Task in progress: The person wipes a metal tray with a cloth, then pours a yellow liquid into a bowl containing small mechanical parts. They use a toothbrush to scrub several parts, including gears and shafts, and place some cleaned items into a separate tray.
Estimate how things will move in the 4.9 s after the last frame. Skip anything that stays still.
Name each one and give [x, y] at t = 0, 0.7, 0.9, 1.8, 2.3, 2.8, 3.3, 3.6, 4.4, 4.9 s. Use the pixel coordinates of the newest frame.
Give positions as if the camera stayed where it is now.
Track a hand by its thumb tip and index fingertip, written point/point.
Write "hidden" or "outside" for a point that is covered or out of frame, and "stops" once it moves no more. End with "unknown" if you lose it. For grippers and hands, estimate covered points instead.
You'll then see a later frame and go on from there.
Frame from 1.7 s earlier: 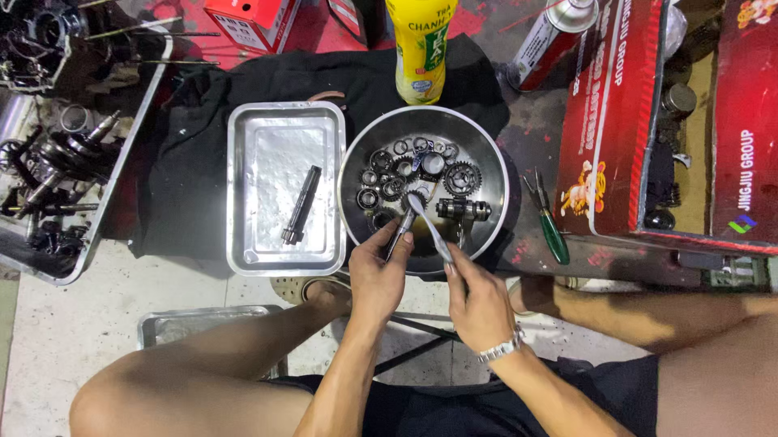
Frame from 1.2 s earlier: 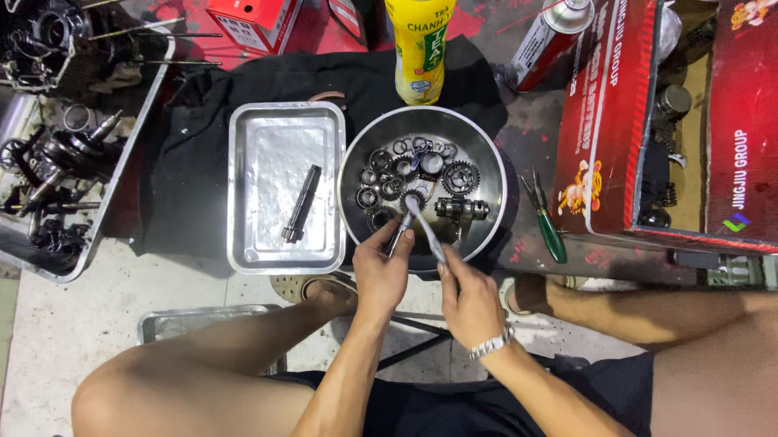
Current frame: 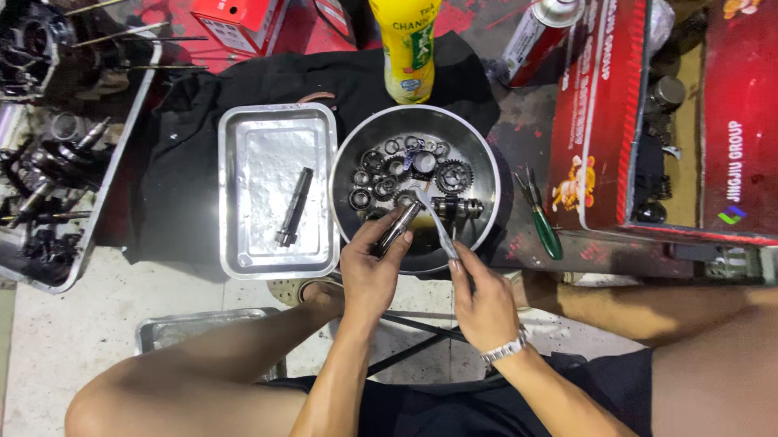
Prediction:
grey-white toothbrush: [441, 228] [431, 247] [436, 231] [432, 228] [450, 241] [443, 230] [451, 223] [435, 251] [428, 230] [429, 234]
left hand: [408, 236]/[400, 212] [405, 232]/[393, 209] [399, 231]/[387, 208] [397, 234]/[387, 208] [392, 236]/[386, 209] [395, 234]/[387, 210] [403, 237]/[396, 214] [396, 237]/[386, 211] [395, 229]/[386, 216] [399, 234]/[389, 220]
right hand: [454, 265]/[457, 246] [449, 281]/[451, 254] [451, 272]/[453, 247] [452, 266]/[454, 243] [466, 277]/[468, 253] [460, 264]/[461, 244] [462, 253]/[463, 233] [450, 266]/[447, 249] [444, 265]/[444, 239] [444, 259]/[442, 235]

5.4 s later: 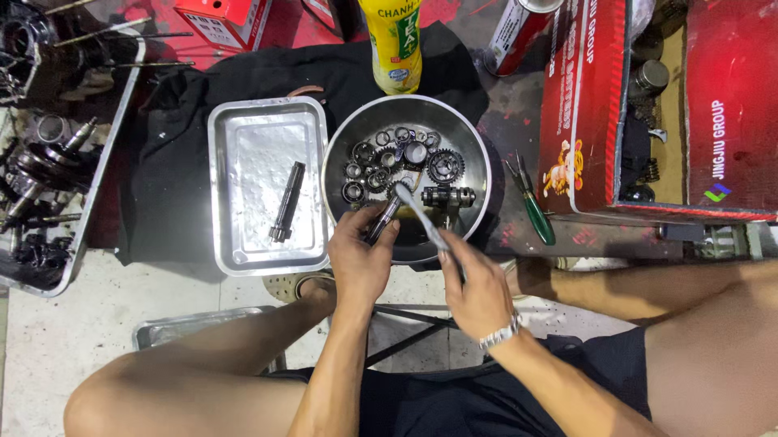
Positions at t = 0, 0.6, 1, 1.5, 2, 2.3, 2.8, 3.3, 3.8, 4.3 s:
grey-white toothbrush: [427, 222] [444, 219] [437, 225] [432, 221] [435, 218] [442, 218] [438, 222] [436, 234] [447, 218] [429, 221]
steel shaft with toothed end: [384, 216] [384, 214] [389, 210] [390, 210] [396, 209] [398, 207] [395, 210] [397, 212] [398, 212] [398, 227]
left hand: [394, 222]/[382, 205] [398, 224]/[386, 201] [400, 223]/[391, 200] [395, 221]/[387, 203] [400, 223]/[392, 200] [404, 222]/[397, 199] [401, 222]/[393, 198] [403, 224]/[395, 201] [407, 225]/[393, 204] [409, 227]/[395, 211]
right hand: [443, 259]/[442, 233] [459, 252]/[459, 232] [460, 266]/[457, 244] [452, 260]/[451, 237] [456, 254]/[456, 236] [461, 253]/[462, 235] [462, 263]/[460, 242] [457, 265]/[458, 241] [464, 252]/[464, 235] [448, 254]/[448, 232]

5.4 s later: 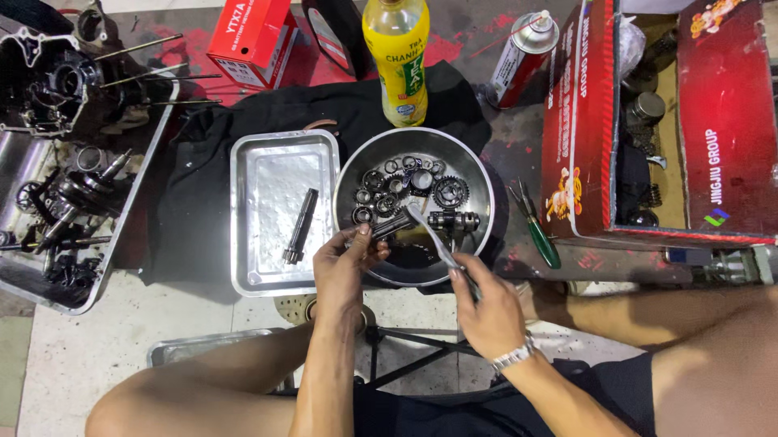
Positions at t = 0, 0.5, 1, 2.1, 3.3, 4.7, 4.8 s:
grey-white toothbrush: [436, 242] [431, 243] [440, 262] [431, 244] [477, 212] [472, 220] [472, 220]
steel shaft with toothed end: [389, 226] [383, 221] [358, 242] [392, 231] [421, 242] [413, 238] [413, 238]
left hand: [365, 228]/[371, 229] [359, 226]/[368, 231] [375, 236]/[364, 236] [374, 239]/[384, 231] [391, 253]/[390, 233] [379, 238]/[374, 217] [378, 236]/[375, 218]
right hand: [453, 270]/[454, 253] [447, 269]/[448, 255] [451, 281]/[454, 267] [444, 270]/[446, 262] [464, 245]/[455, 235] [452, 259]/[448, 242] [454, 260]/[449, 244]

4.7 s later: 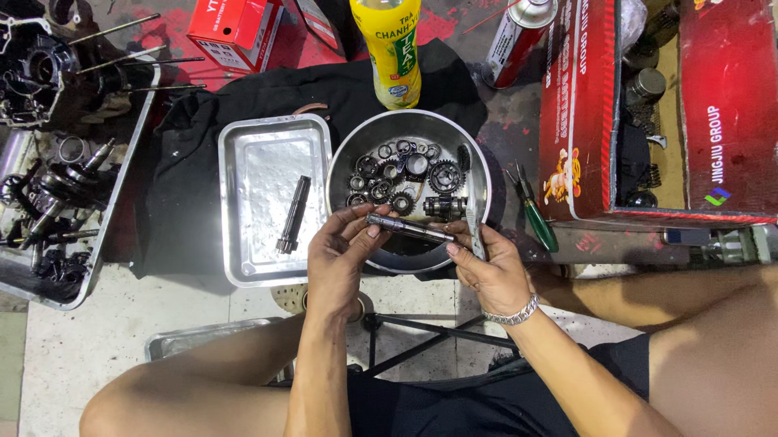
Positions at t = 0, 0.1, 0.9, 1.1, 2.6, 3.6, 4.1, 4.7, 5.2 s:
grey-white toothbrush: [472, 209] [472, 209] [455, 215] [461, 216] [428, 242] [432, 240] [431, 239] [439, 229] [420, 239]
steel shaft with toothed end: [411, 228] [411, 228] [342, 217] [285, 212] [308, 221] stops
dark steel gear: [377, 223] [377, 223] [377, 223] [377, 223] [389, 232] [399, 223] [394, 219] [395, 201] [393, 204]
left hand: [375, 228]/[370, 207] [374, 226]/[372, 208] [326, 222]/[316, 213] [267, 233]/[265, 233] [399, 236]/[383, 223] [407, 227]/[392, 212] [403, 221]/[384, 206] [381, 210]/[379, 189] [374, 203]/[386, 202]
right hand: [451, 249]/[447, 231] [452, 250]/[448, 233] [448, 241]/[442, 239] [454, 234]/[445, 236] [446, 266]/[447, 261] [445, 263]/[448, 256] [445, 264]/[448, 256] [451, 255]/[455, 244] [438, 266]/[440, 255]

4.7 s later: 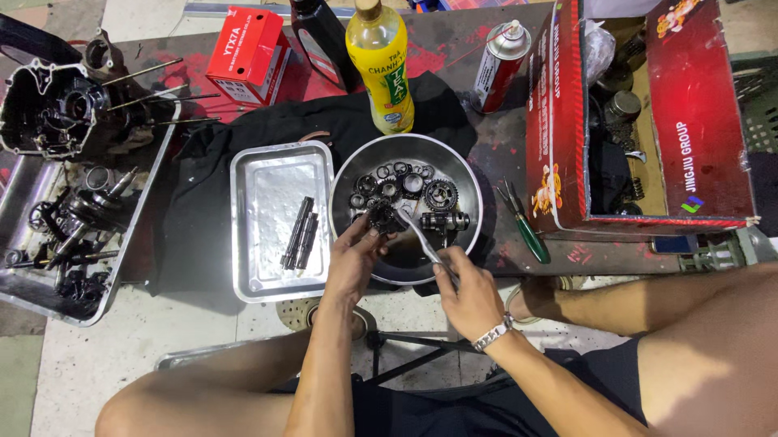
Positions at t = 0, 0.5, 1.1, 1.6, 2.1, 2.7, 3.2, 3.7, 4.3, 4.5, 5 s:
grey-white toothbrush: [425, 243] [408, 252] [406, 250] [412, 241] [415, 244] [422, 241] [432, 247] [435, 247] [412, 245] [410, 237] [414, 236]
dark steel gear: [385, 220] [383, 220] [384, 228] [393, 229] [392, 227] [398, 231] [393, 220] [388, 223] [380, 225] [383, 224] [390, 226]
left hand: [374, 229]/[373, 211] [367, 223]/[378, 221] [370, 223]/[385, 223] [379, 227]/[392, 226] [376, 226]/[385, 218] [391, 227]/[392, 218] [376, 222]/[380, 209] [366, 220]/[375, 211] [374, 219]/[374, 213] [373, 219]/[374, 215] [376, 220]/[378, 221]
right hand: [437, 266]/[441, 256] [426, 277]/[428, 267] [423, 274]/[424, 263] [425, 267]/[427, 258] [427, 267]/[430, 263] [432, 267]/[435, 254] [444, 273]/[445, 253] [448, 267]/[444, 248] [431, 274]/[422, 249] stops

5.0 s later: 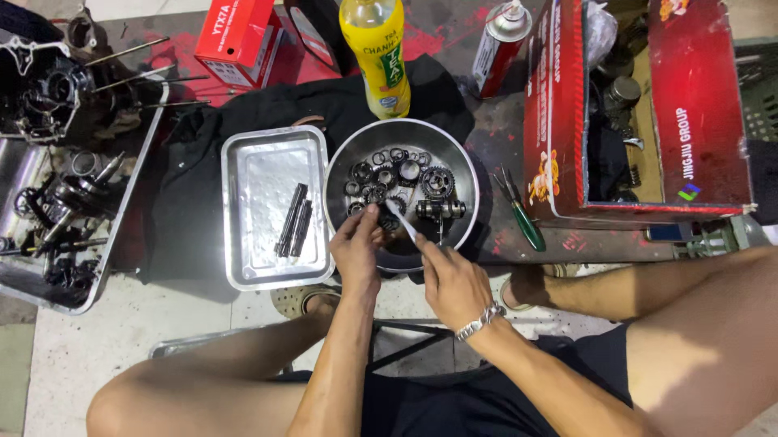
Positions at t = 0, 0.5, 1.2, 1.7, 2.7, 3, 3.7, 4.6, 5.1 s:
grey-white toothbrush: [410, 228] [417, 243] [423, 250] [416, 235] [440, 215] [426, 220] [434, 235] [435, 254] [442, 244]
dark steel gear: [385, 218] [387, 221] [378, 211] [381, 199] [395, 219] [397, 245] [388, 212] [379, 215] [388, 215]
left hand: [371, 213]/[373, 213] [368, 210]/[373, 217] [355, 210]/[365, 195] [376, 210]/[369, 186] [389, 217]/[396, 205] [390, 225]/[404, 234] [371, 211]/[383, 199] [373, 209]/[373, 198] [372, 218]/[375, 201]
right hand: [428, 266]/[420, 242] [426, 271]/[418, 257] [439, 271]/[433, 256] [433, 261]/[426, 234] [474, 226]/[454, 213] [465, 214]/[428, 213] [450, 255]/[441, 231] [447, 269]/[439, 250] [452, 260]/[448, 244]

